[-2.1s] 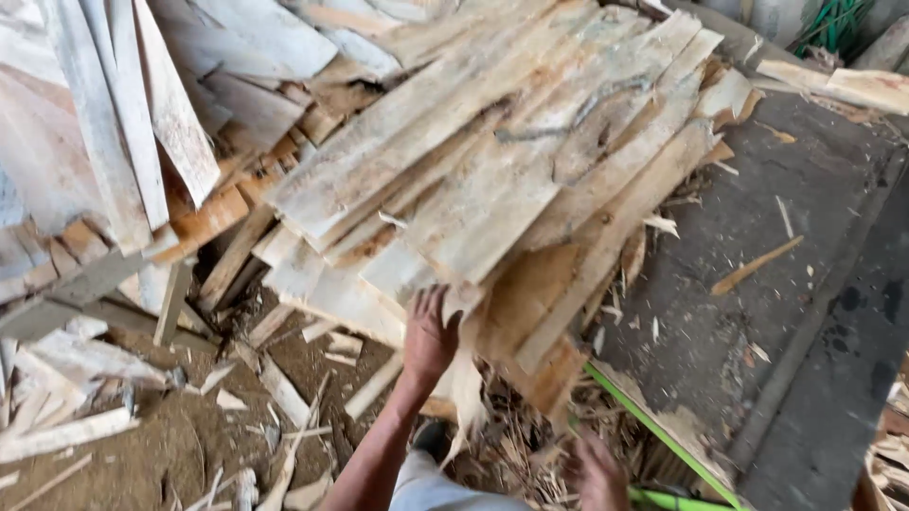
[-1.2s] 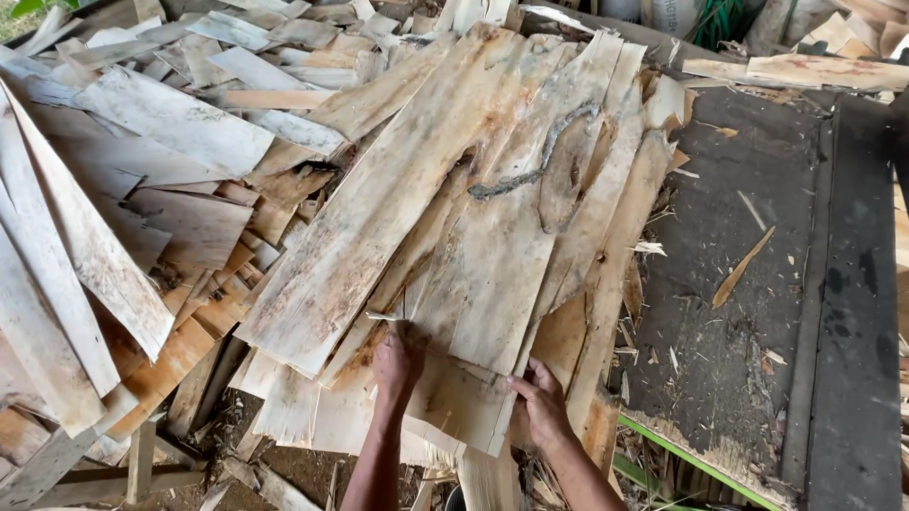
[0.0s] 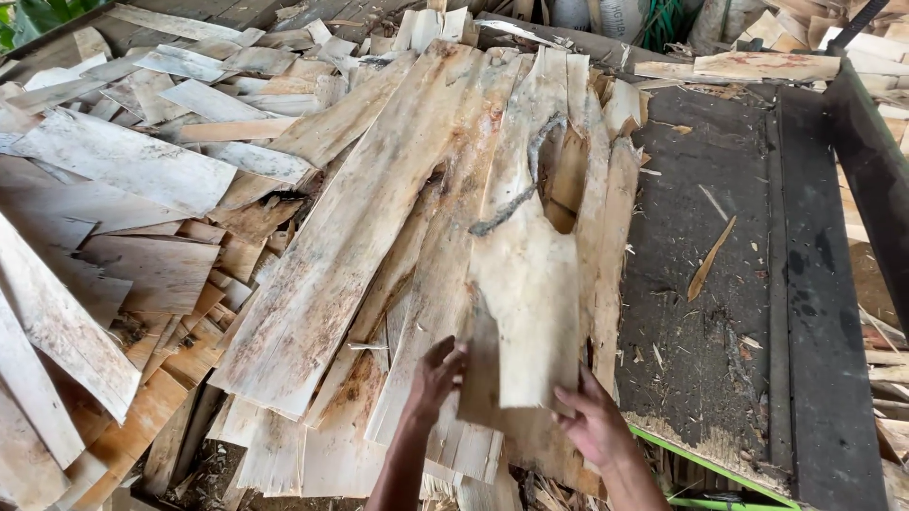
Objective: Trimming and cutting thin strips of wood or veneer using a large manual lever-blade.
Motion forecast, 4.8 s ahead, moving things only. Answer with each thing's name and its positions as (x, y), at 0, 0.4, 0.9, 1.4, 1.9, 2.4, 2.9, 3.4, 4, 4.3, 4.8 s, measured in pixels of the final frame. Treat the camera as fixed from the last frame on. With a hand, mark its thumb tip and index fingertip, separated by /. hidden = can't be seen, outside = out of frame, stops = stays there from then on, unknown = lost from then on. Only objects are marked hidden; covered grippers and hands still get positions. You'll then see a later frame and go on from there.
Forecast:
large veneer sheet with an oval hole: (528, 255) (531, 265) (518, 262) (513, 268) (513, 273) (499, 280) (486, 280) (487, 287) (495, 286) (503, 301) (503, 301)
narrow veneer strip with a small knot: hidden hidden hidden hidden hidden (630, 311) (618, 309) (638, 318) (709, 321) (719, 351) (687, 414)
dark curved strip of bark: (533, 177) (526, 195) (494, 179) (457, 161) (461, 168) (451, 168) (451, 169) (466, 171) (473, 163) (467, 184) (467, 184)
left hand: (461, 348)/(452, 337) (478, 376)/(472, 356) (512, 409)/(498, 381) (522, 412)/(507, 383) (519, 412)/(502, 380) (501, 423)/(479, 392) (471, 424)/(449, 392) (444, 441)/(433, 400) (471, 419)/(448, 381) (671, 423)/(635, 388) (664, 362)/(648, 355)
right hand: (558, 393)/(560, 364) (553, 403)/(572, 375) (462, 411)/(472, 357) (536, 407)/(558, 359) (601, 430)/(611, 407) (582, 441)/(586, 430) (636, 455)/(656, 464) (679, 462)/(676, 459) (708, 473)/(724, 475) outside outside

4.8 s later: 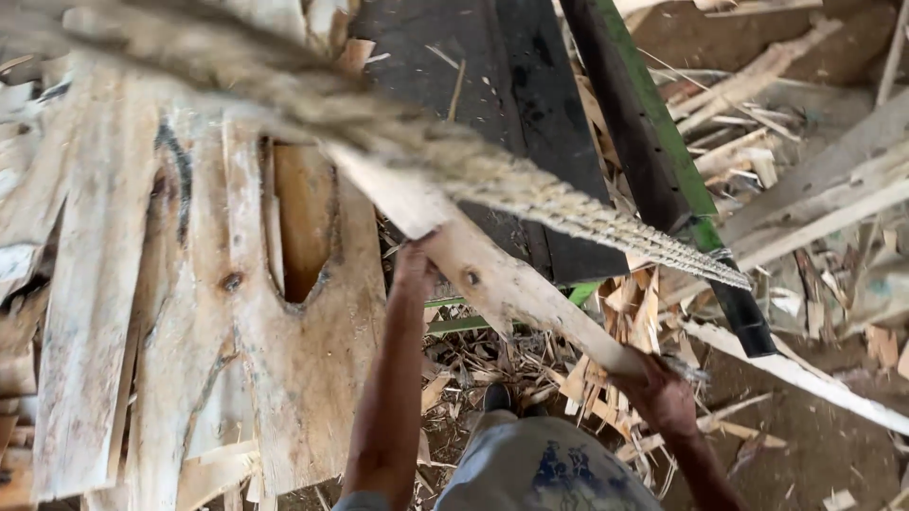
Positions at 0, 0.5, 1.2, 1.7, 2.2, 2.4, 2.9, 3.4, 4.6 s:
narrow veneer strip with a small knot: (469, 263) (417, 254) (502, 216) (477, 204) (573, 196) (573, 199) (569, 148) (562, 144) (544, 173)
green lever blade with a black handle: (639, 121) (639, 121) (643, 114) (625, 121) (626, 107) (625, 109) (618, 112) (628, 107) (622, 130)
braided rope: (426, 149) (426, 149) (627, 380) (569, 380) (475, 361) (467, 353) (485, 361) (663, 331) (530, 353)
left hand: (435, 231)/(435, 228) (443, 250)/(439, 247) (511, 213)/(509, 223) (514, 207)/(508, 216) (570, 282)/(541, 261) (568, 283)/(552, 257) (561, 236)/(561, 215) (560, 236)/(556, 218) (554, 275)/(554, 271)
right hand: (611, 371)/(629, 342) (789, 306)/(757, 284) (714, 292)/(711, 264) (686, 312)/(696, 283) (689, 296)/(700, 261) (686, 297)/(695, 260) (687, 303)/(696, 262) (707, 287)/(707, 254) (693, 300)/(691, 281)

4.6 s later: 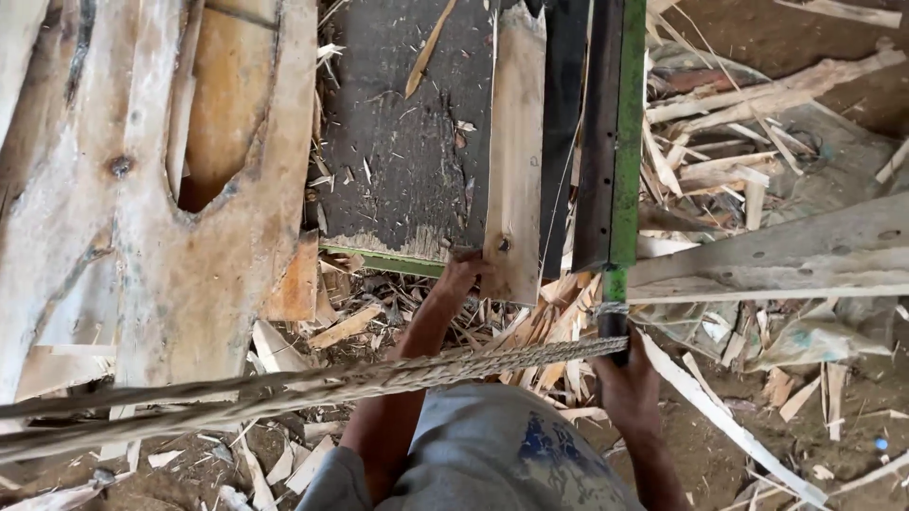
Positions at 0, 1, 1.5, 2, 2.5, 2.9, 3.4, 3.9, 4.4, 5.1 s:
narrow veneer strip with a small knot: (516, 156) (497, 171) (495, 198) (472, 200) (415, 165) (423, 163) (422, 170) (482, 231) (509, 208) (548, 143)
green lever blade with a black handle: (612, 135) (622, 129) (622, 129) (614, 117) (604, 119) (627, 117) (603, 128) (615, 113) (611, 114) (601, 108)
braided rope: (341, 386) (341, 362) (341, 362) (295, 406) (376, 391) (538, 369) (415, 386) (318, 359) (307, 371) (375, 379)
left hand: (489, 270)/(494, 264) (490, 287)/(483, 280) (406, 271)/(392, 260) (411, 250)/(423, 256) (327, 164)/(321, 160) (335, 162)/(331, 161) (388, 170)/(363, 179) (454, 193)/(454, 180) (491, 291)/(477, 258) (531, 203)/(525, 169)
right hand: (598, 351)/(611, 328) (558, 346)/(558, 345) (609, 346)/(608, 335) (607, 369)/(623, 313) (582, 352)/(622, 297) (614, 353)/(645, 296) (582, 356)/(606, 330) (587, 349)/(612, 321) (582, 365)/(613, 328) (583, 352)/(619, 310)

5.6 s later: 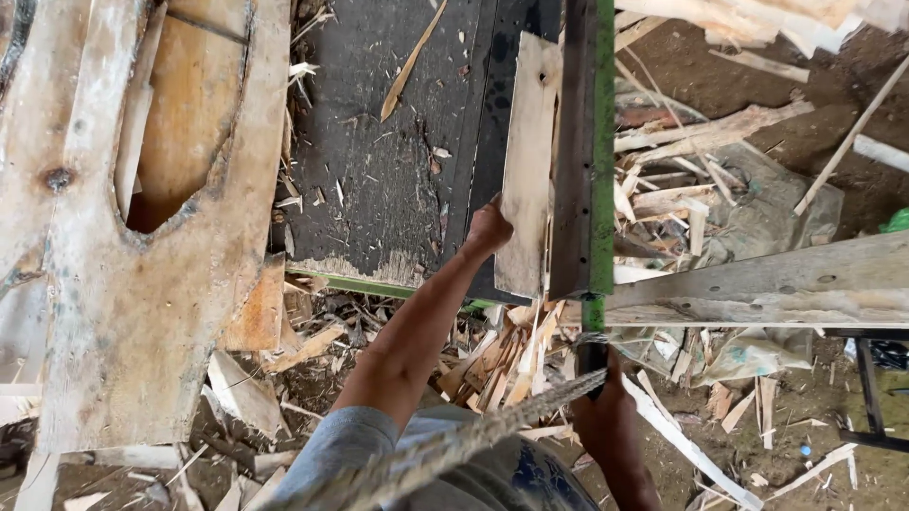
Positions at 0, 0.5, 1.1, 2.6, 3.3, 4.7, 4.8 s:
large veneer sheet with an oval hole: (84, 183) (84, 183) (84, 183) (84, 183) (70, 187) outside outside
narrow veneer strip with a small knot: (528, 168) (524, 159) (479, 214) outside stops
green lever blade with a black handle: (585, 149) (565, 156) (584, 142) hidden hidden hidden hidden
braided rope: (454, 443) (374, 446) (289, 377) hidden hidden hidden hidden
dark curved strip of bark: (17, 35) (17, 35) (17, 35) (17, 35) outside outside outside
left hand: (499, 224)/(498, 190) (500, 221)/(493, 187) (461, 299)/(461, 283) (62, 400)/(70, 382) (110, 402)/(106, 387) (27, 380)/(3, 365) (9, 370)/outside
right hand: (574, 385)/(606, 343) (541, 371)/(558, 350) (549, 374)/(567, 355) (136, 392)/(132, 371) (262, 367)/(311, 336) (260, 328)/(292, 295) (237, 323)/(266, 288)

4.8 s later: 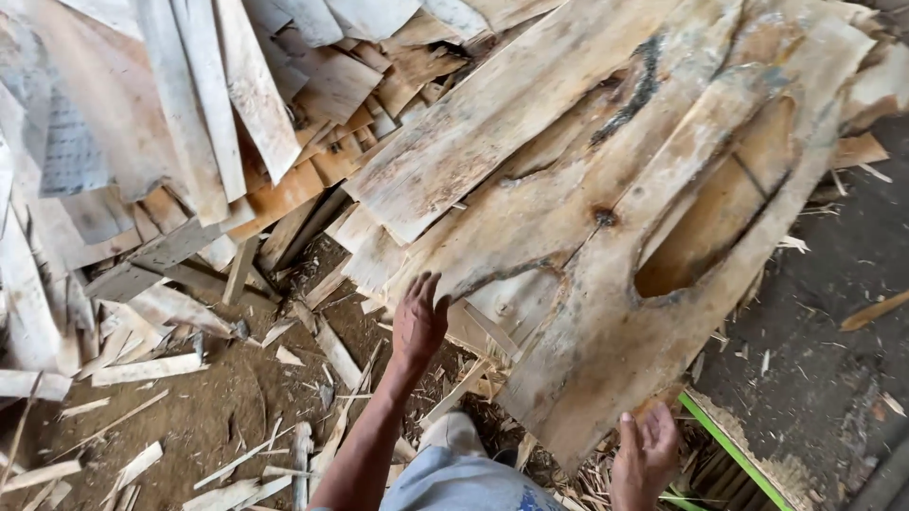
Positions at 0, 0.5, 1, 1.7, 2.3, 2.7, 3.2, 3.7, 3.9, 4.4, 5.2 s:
large veneer sheet with an oval hole: (619, 227) (619, 227) (619, 227) (619, 227) (619, 227) (599, 243) (618, 276) (710, 344) (707, 388) (635, 441) (657, 450)
long wide veneer sheet with reddish speckles: (497, 106) (509, 97) (516, 101) (509, 127) stops
dark curved strip of bark: (639, 92) (639, 92) (639, 92) (639, 92) (639, 92) (624, 126) (644, 152) (758, 209) (798, 236) (776, 293) (771, 406)
left hand: (448, 299)/(440, 277) (421, 250)/(427, 232) (415, 227)/(421, 211) (440, 330)/(442, 289) (448, 338)/(442, 283) (436, 309)/(426, 266) (457, 323)/(465, 306) (488, 356)/(502, 338) (491, 339)/(510, 338) (459, 438)/(487, 423) (431, 454)/(452, 417)
right hand: (624, 415)/(658, 408) (460, 292)/(473, 279) (440, 213)/(455, 208) (529, 368)/(570, 347) (571, 343)/(622, 335) (599, 314)/(638, 327) (632, 347)/(671, 368) (682, 407)/(728, 434) (670, 447)/(685, 477) (687, 402)/(698, 411) (699, 389)/(695, 392)

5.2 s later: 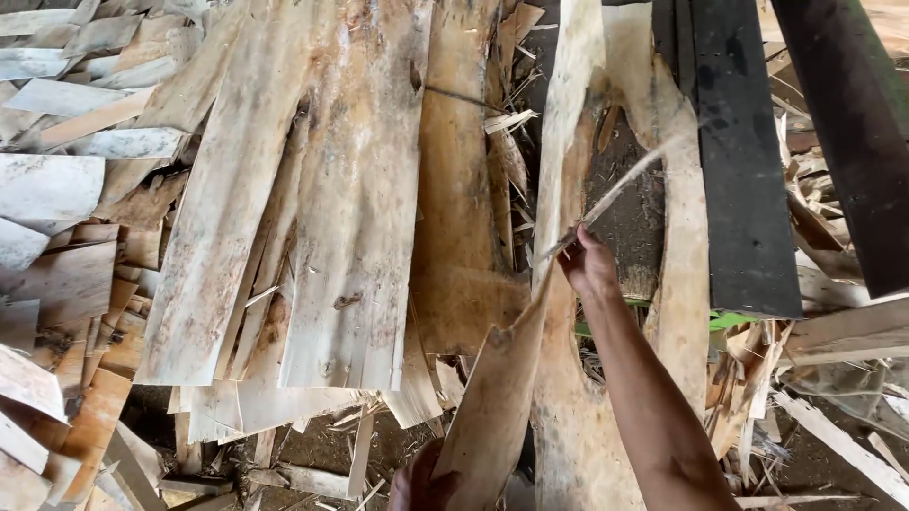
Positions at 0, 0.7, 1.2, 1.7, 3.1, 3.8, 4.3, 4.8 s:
large veneer sheet with an oval hole: (554, 319) (571, 331) (588, 354) (654, 318) (738, 273) (715, 257) (714, 251) (713, 248)
dark curved strip of bark: (611, 199) (795, 471) hidden hidden hidden hidden hidden hidden
left hand: (457, 479)/(447, 434) (454, 433)/(444, 404) (506, 409)/(475, 369) (567, 465)/(540, 432) (593, 357)/(588, 349) (598, 361)/(556, 345) (592, 359)/(572, 340) (610, 368)/(593, 352)
right hand: (577, 229)/(578, 232) (748, 482)/(745, 470) unknown

